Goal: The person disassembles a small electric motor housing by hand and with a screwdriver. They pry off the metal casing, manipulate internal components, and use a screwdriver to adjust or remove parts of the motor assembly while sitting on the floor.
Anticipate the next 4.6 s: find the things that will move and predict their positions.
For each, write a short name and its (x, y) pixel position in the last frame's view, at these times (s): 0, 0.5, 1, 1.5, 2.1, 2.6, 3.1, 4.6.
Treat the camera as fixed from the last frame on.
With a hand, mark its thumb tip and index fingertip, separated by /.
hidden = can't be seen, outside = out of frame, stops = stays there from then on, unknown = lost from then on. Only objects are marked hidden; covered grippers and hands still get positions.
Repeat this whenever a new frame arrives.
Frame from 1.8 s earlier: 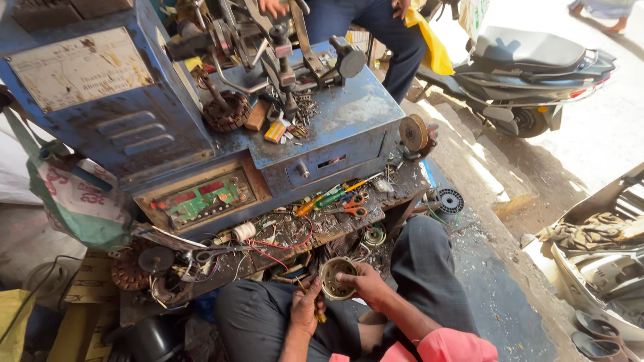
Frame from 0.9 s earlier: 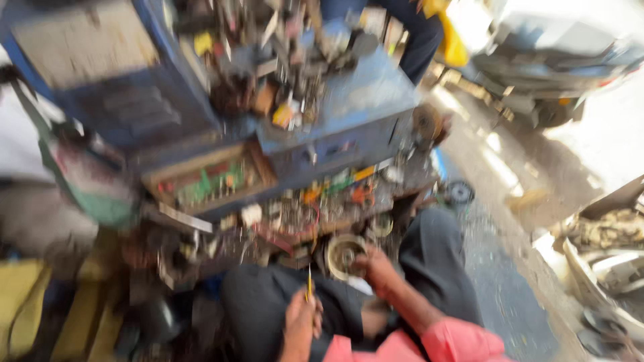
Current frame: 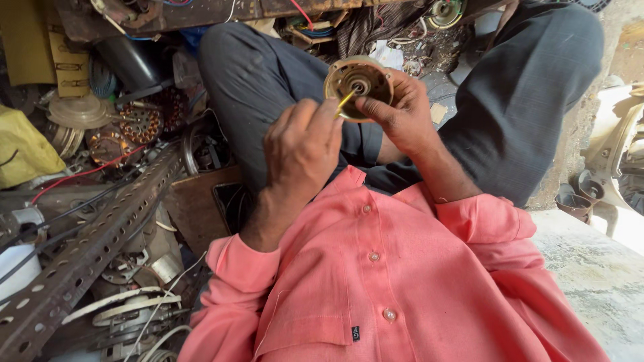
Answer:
round metal motor housing: (359, 88) (357, 85) (378, 69) (381, 81) (364, 103) (370, 84) (396, 86) (393, 81)
small yellow screwdriver: (341, 105) (349, 98) (315, 116) (300, 86) (325, 81) (353, 108) (371, 122) (357, 121)
left hand: (340, 119)/(336, 103) (352, 118)/(352, 108) (322, 121)/(313, 109) (306, 100)/(303, 73) (346, 86)/(341, 67) (357, 96)/(351, 76) (359, 142)/(367, 103) (366, 123)/(353, 102)
right hand: (360, 103)/(357, 79) (360, 96)/(359, 79) (376, 83)/(377, 57) (386, 78)/(377, 58) (407, 74)/(360, 71) (415, 76)/(374, 61) (455, 51)/(387, 32) (424, 51)/(385, 34)

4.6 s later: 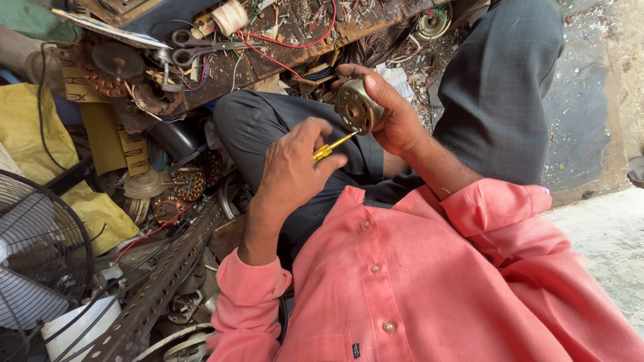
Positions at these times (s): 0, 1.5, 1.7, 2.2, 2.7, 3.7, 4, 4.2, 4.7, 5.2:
round metal motor housing: (358, 107) (363, 107) (362, 106) (363, 108) (360, 109) (355, 110) (356, 113) (365, 94) (371, 93) (371, 96)
small yellow screwdriver: (330, 148) (339, 111) (337, 112) (332, 108) (333, 107) (338, 114) (339, 119) (349, 107) (349, 118) (350, 110)
left hand: (337, 148)/(324, 133) (353, 113)/(344, 113) (351, 112)/(345, 110) (352, 110)/(349, 107) (353, 113)/(347, 113) (347, 115)/(339, 117) (349, 118)/(345, 114) (356, 114)/(350, 111) (362, 118)/(360, 110) (365, 107)/(359, 105)
right hand: (373, 77)/(344, 68) (383, 66)/(348, 80) (382, 63)/(349, 83) (387, 61)/(348, 84) (383, 66)/(346, 85) (374, 74)/(349, 80) (371, 74)/(351, 86) (379, 70)/(358, 79) (393, 70)/(376, 71) (392, 69)/(371, 66)

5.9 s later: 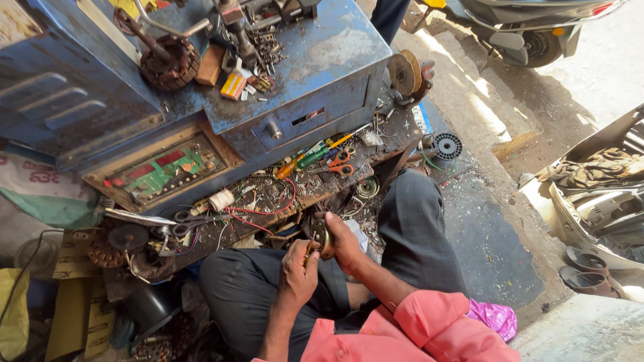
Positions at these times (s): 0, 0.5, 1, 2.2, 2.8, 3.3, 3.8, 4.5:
small yellow screwdriver: (308, 252) (268, 267) (289, 276) (306, 262) hidden hidden (315, 264) (316, 261)
left hand: (316, 252)/(313, 248) (276, 266)/(280, 264) (307, 269)/(300, 263) (317, 260)/(310, 254) (309, 259)/(313, 250) (324, 254)/(327, 245) (327, 254)/(323, 243) (331, 256)/(322, 244)
right hand: (330, 218)/(316, 218) (338, 216)/(303, 223) (334, 214)/(296, 222) (327, 214)/(294, 216) (323, 214)/(295, 217) (336, 207)/(307, 206) stops

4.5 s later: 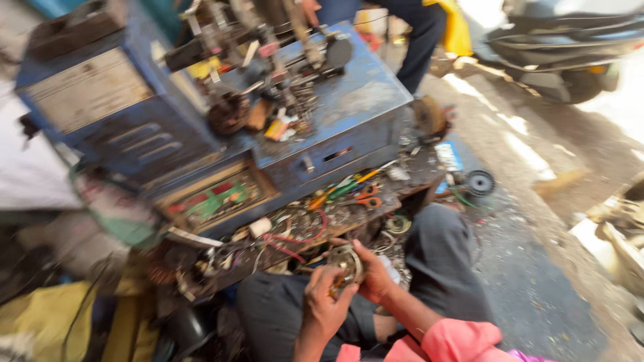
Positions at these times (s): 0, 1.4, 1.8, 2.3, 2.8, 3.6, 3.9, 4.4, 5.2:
left hand: (350, 282)/(342, 271) (347, 283)/(337, 286) (346, 285)/(337, 282) (342, 283)/(334, 282) (341, 284)/(335, 284) (342, 282)/(335, 283) (343, 281)/(336, 285) (341, 280)/(334, 280) (345, 282)/(339, 278)
right hand: (358, 238)/(332, 240) (349, 250)/(333, 243) (345, 250)/(330, 244) (341, 253)/(329, 244) (345, 249)/(330, 242) (345, 251)/(331, 242) (344, 251)/(332, 241) (344, 250)/(332, 239) (351, 248)/(337, 239)

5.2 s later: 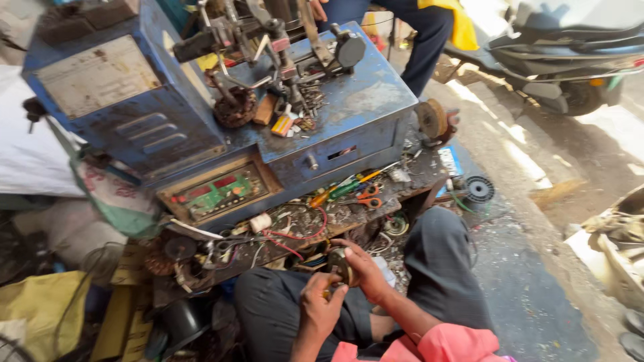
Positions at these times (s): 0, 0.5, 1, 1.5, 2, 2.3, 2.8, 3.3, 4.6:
round metal motor housing: (341, 265) (330, 273) (333, 276) (331, 276) (329, 278) (329, 279) (328, 277) (325, 277) (332, 282)
small yellow screwdriver: (328, 289) (313, 275) (320, 276) (318, 278) (315, 279) (315, 277) (313, 276) (311, 281) (320, 269)
left hand: (339, 286)/(333, 282) (328, 273)/(323, 267) (326, 271)/(323, 270) (327, 273)/(322, 268) (327, 272)/(322, 269) (326, 271)/(321, 270) (325, 272)/(321, 271) (322, 278)/(317, 275) (324, 274)/(316, 270)
right hand: (347, 251)/(333, 243) (335, 263)/(323, 251) (331, 266)/(320, 255) (333, 262)/(320, 253) (333, 262)/(320, 253) (332, 263)/(319, 253) (332, 263)/(319, 255) (334, 267)/(320, 261) (333, 261)/(318, 260)

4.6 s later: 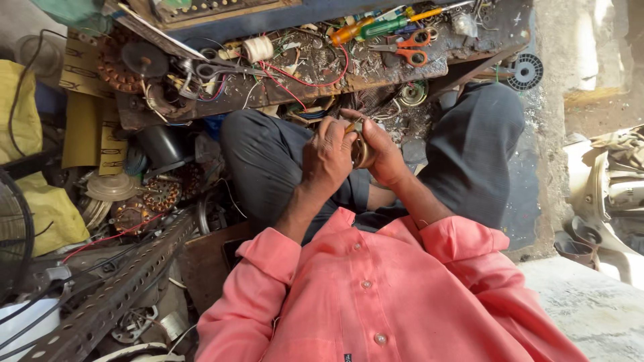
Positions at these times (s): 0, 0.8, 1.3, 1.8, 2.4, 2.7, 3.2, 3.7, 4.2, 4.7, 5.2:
round metal motor housing: (357, 146) (365, 141) (356, 156) (384, 151) (383, 155) (377, 152) (375, 160) (378, 157) (379, 157) (378, 158) (370, 160)
small yellow screwdriver: (349, 128) (357, 132) (338, 142) (347, 144) (364, 149) (361, 147) (364, 164) (361, 163) (360, 160) (360, 162) (351, 162)
left hand: (352, 134)/(344, 127) (346, 146)/(352, 126) (333, 148)/(332, 138) (345, 154)/(344, 134) (359, 161)/(358, 144) (356, 159)/(355, 144) (356, 172)/(356, 157) (359, 171)/(356, 158) (358, 167)/(353, 157) (360, 170)/(354, 157) (351, 169)/(341, 164)
right hand: (368, 122)/(344, 113) (388, 113)/(353, 106) (375, 132)/(353, 119) (409, 127)/(374, 115) (397, 146)/(377, 119) (386, 148)/(370, 121) (403, 134)/(365, 132) (405, 129)/(363, 125) (406, 130)/(364, 125) (401, 132)/(364, 126) (398, 134)/(360, 132)

